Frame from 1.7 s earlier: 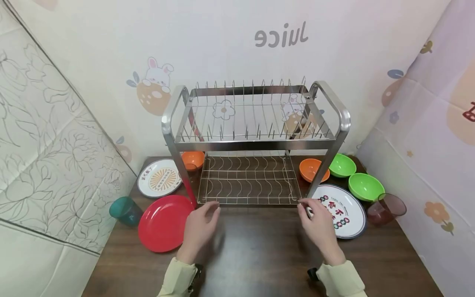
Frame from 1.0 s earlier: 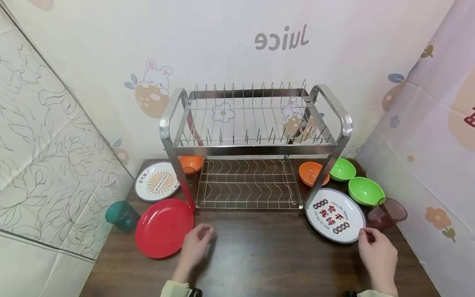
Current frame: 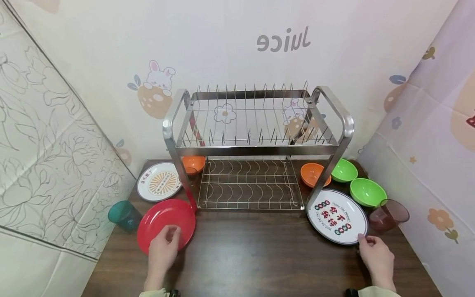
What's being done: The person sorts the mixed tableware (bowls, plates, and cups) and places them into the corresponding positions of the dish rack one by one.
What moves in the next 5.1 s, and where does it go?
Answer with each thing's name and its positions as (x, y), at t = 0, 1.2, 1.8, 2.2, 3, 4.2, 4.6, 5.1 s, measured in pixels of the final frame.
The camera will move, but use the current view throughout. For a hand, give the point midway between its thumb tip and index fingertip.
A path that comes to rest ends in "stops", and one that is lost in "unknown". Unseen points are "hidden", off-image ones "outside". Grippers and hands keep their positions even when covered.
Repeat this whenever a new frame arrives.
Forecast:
white plate with red Chinese characters and teal rim: (337, 217) (342, 234) (326, 249) (310, 248) (261, 245) (250, 241) (242, 237) (222, 226)
left hand: (185, 231) (224, 229) (227, 229) (220, 227) (212, 225) (234, 229) (226, 224) (207, 216)
right hand: (375, 238) (391, 247) (368, 241) (346, 234) (296, 231) (286, 227) (283, 227) (297, 222)

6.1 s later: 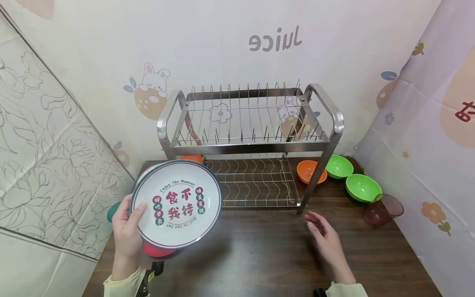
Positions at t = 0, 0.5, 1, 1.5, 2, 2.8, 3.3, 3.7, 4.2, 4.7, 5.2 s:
white plate with red Chinese characters and teal rim: (177, 204) (164, 189) (151, 166) (138, 137) (134, 105) (159, 88) (176, 86) (185, 91) (188, 99) (185, 99) (183, 101)
left hand: (149, 197) (131, 185) (115, 167) (96, 147) (101, 122) (139, 96) (163, 89) (177, 92) (180, 94) (175, 99) (174, 99)
right hand: (317, 217) (318, 218) (303, 218) (284, 227) (274, 233) (285, 228) (300, 220) (305, 219) (315, 217) (327, 216) (330, 217)

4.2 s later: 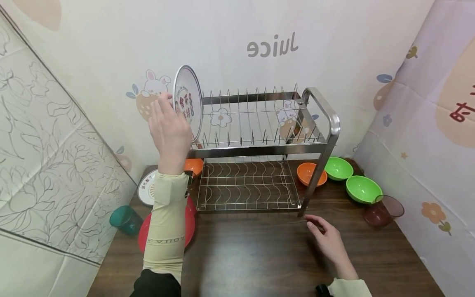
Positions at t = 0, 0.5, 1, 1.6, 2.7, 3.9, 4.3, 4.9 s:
red plate: (187, 226) (187, 226) (187, 226) (187, 226) (187, 226) (187, 226) (172, 224) (171, 226)
left hand: (180, 100) (176, 104) (175, 104) (178, 111) (149, 177) (145, 237) (143, 243) (145, 242)
right hand: (315, 219) (328, 218) (330, 218) (327, 221) (294, 235) (284, 242) (288, 240) (300, 234)

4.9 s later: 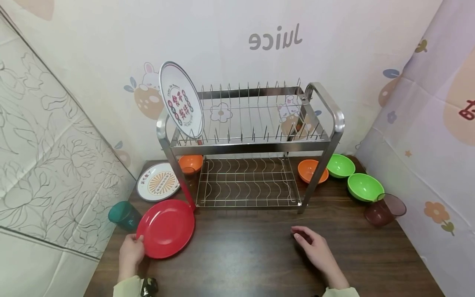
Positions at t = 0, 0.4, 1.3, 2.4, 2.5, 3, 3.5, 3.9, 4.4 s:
red plate: (165, 229) (167, 234) (194, 241) (247, 250) (251, 250) (253, 248) (258, 245) (265, 233) (269, 219)
left hand: (145, 238) (148, 237) (176, 234) (231, 232) (234, 232) (237, 231) (227, 230) (203, 228) (201, 228)
right hand: (301, 233) (304, 231) (297, 233) (279, 238) (281, 237) (286, 237) (290, 239) (298, 228) (303, 209)

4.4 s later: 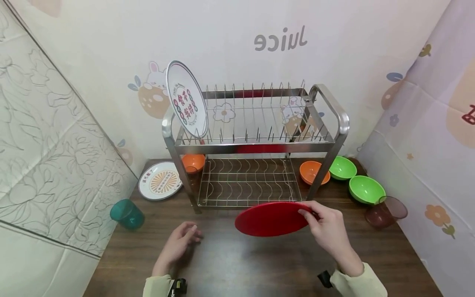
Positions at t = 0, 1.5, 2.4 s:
red plate: (273, 219) (293, 171) (235, 89)
left hand: (203, 227) (203, 228) (213, 224)
right hand: (306, 210) (339, 148) (256, 49)

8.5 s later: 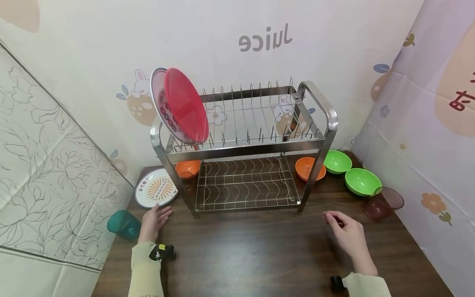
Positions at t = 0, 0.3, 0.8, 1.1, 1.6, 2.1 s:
small white plate with orange sunburst pattern: (157, 188) (157, 188) (157, 189) (156, 189) (151, 187) (147, 184)
left hand: (164, 206) (162, 205) (160, 207) (157, 208) (154, 206) (153, 203)
right hand: (334, 215) (329, 218) (317, 225) (308, 229) (297, 237) (292, 241)

